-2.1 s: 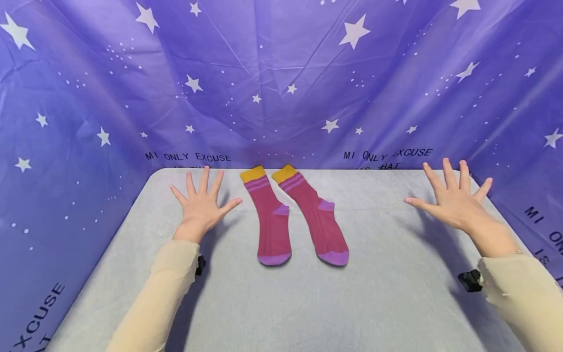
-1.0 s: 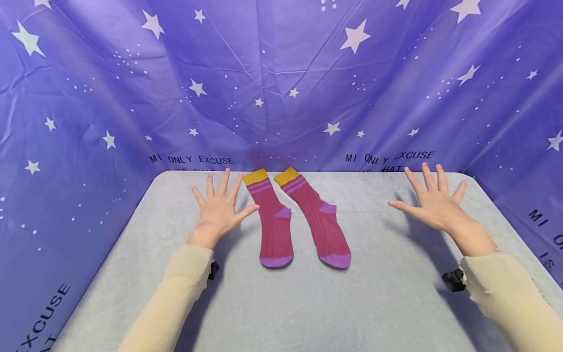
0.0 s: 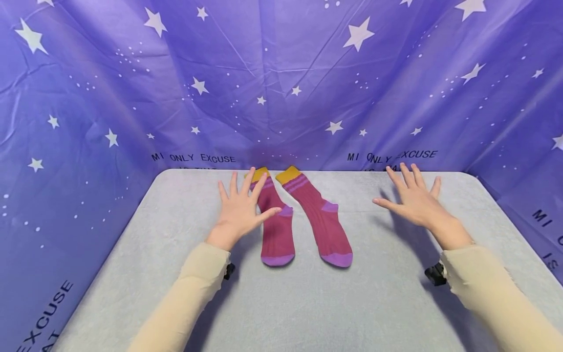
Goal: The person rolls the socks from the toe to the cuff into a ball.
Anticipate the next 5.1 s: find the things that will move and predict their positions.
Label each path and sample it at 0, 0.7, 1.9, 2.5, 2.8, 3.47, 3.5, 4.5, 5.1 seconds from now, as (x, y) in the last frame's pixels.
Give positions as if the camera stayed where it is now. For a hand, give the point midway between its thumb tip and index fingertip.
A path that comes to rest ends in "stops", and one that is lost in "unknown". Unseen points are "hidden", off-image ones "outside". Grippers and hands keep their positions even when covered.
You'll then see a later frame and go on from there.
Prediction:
magenta sock with yellow cuff and purple toe: (319, 216) (319, 216) (319, 216) (319, 216) (319, 216) (319, 216) (319, 216) (293, 212) (271, 214)
left hand: (276, 191) (290, 198) (313, 215) (318, 227) (321, 237) (326, 252) (326, 252) (290, 243) (262, 240)

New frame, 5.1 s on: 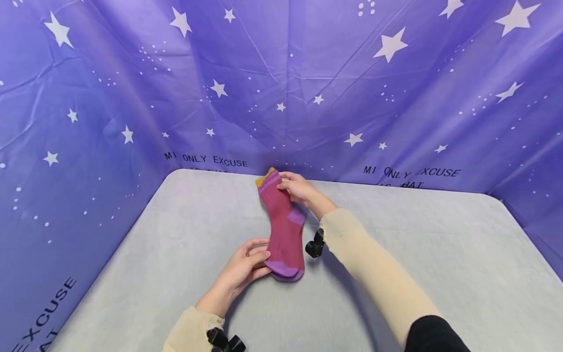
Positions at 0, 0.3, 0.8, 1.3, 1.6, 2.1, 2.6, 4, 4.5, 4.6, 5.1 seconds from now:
magenta sock with yellow cuff and purple toe: hidden hidden hidden hidden hidden hidden (294, 276) (292, 269) (290, 267) stops
left hand: (272, 250) (274, 250) (274, 250) (274, 253) (273, 258) (281, 270) (282, 272) (276, 266) (277, 259) (279, 260) (280, 255)
right hand: (279, 183) (281, 189) (297, 210) (302, 208) (308, 211) (301, 235) (302, 263) (302, 270) (301, 262) stops

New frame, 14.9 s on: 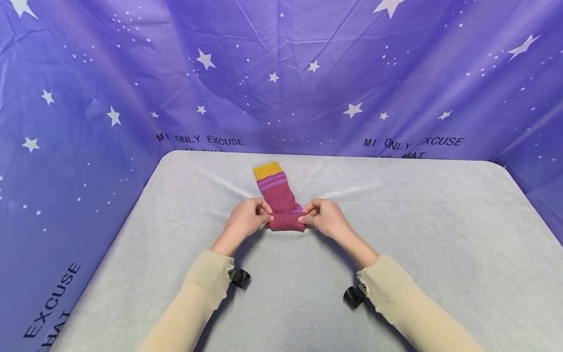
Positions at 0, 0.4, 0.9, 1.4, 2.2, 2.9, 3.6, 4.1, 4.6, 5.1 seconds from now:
magenta sock with yellow cuff and purple toe: (281, 203) (281, 204) (280, 203) (280, 202) (279, 201) (275, 210) (272, 216) (272, 212) (272, 210) (271, 207)
left hand: (275, 218) (276, 218) (277, 224) (278, 223) (278, 217) (270, 222) (261, 222) (264, 218) (264, 219) (264, 213)
right hand: (307, 218) (304, 218) (302, 224) (303, 223) (302, 217) (289, 224) (287, 220) (288, 214) (288, 211) (284, 214)

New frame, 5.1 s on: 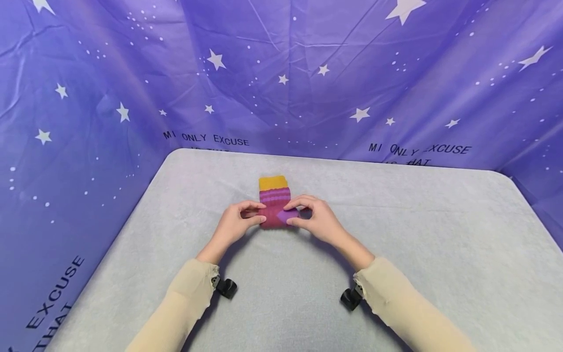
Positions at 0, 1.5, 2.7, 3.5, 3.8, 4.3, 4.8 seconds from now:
magenta sock with yellow cuff and purple toe: (276, 208) (276, 215) (277, 209) (277, 204) (277, 202) (278, 199) (277, 194)
left hand: (269, 214) (268, 214) (270, 202) (271, 202) (271, 198) (272, 199) (271, 192)
right hand: (289, 216) (290, 211) (287, 209) (289, 201) (286, 203) (286, 197) (285, 194)

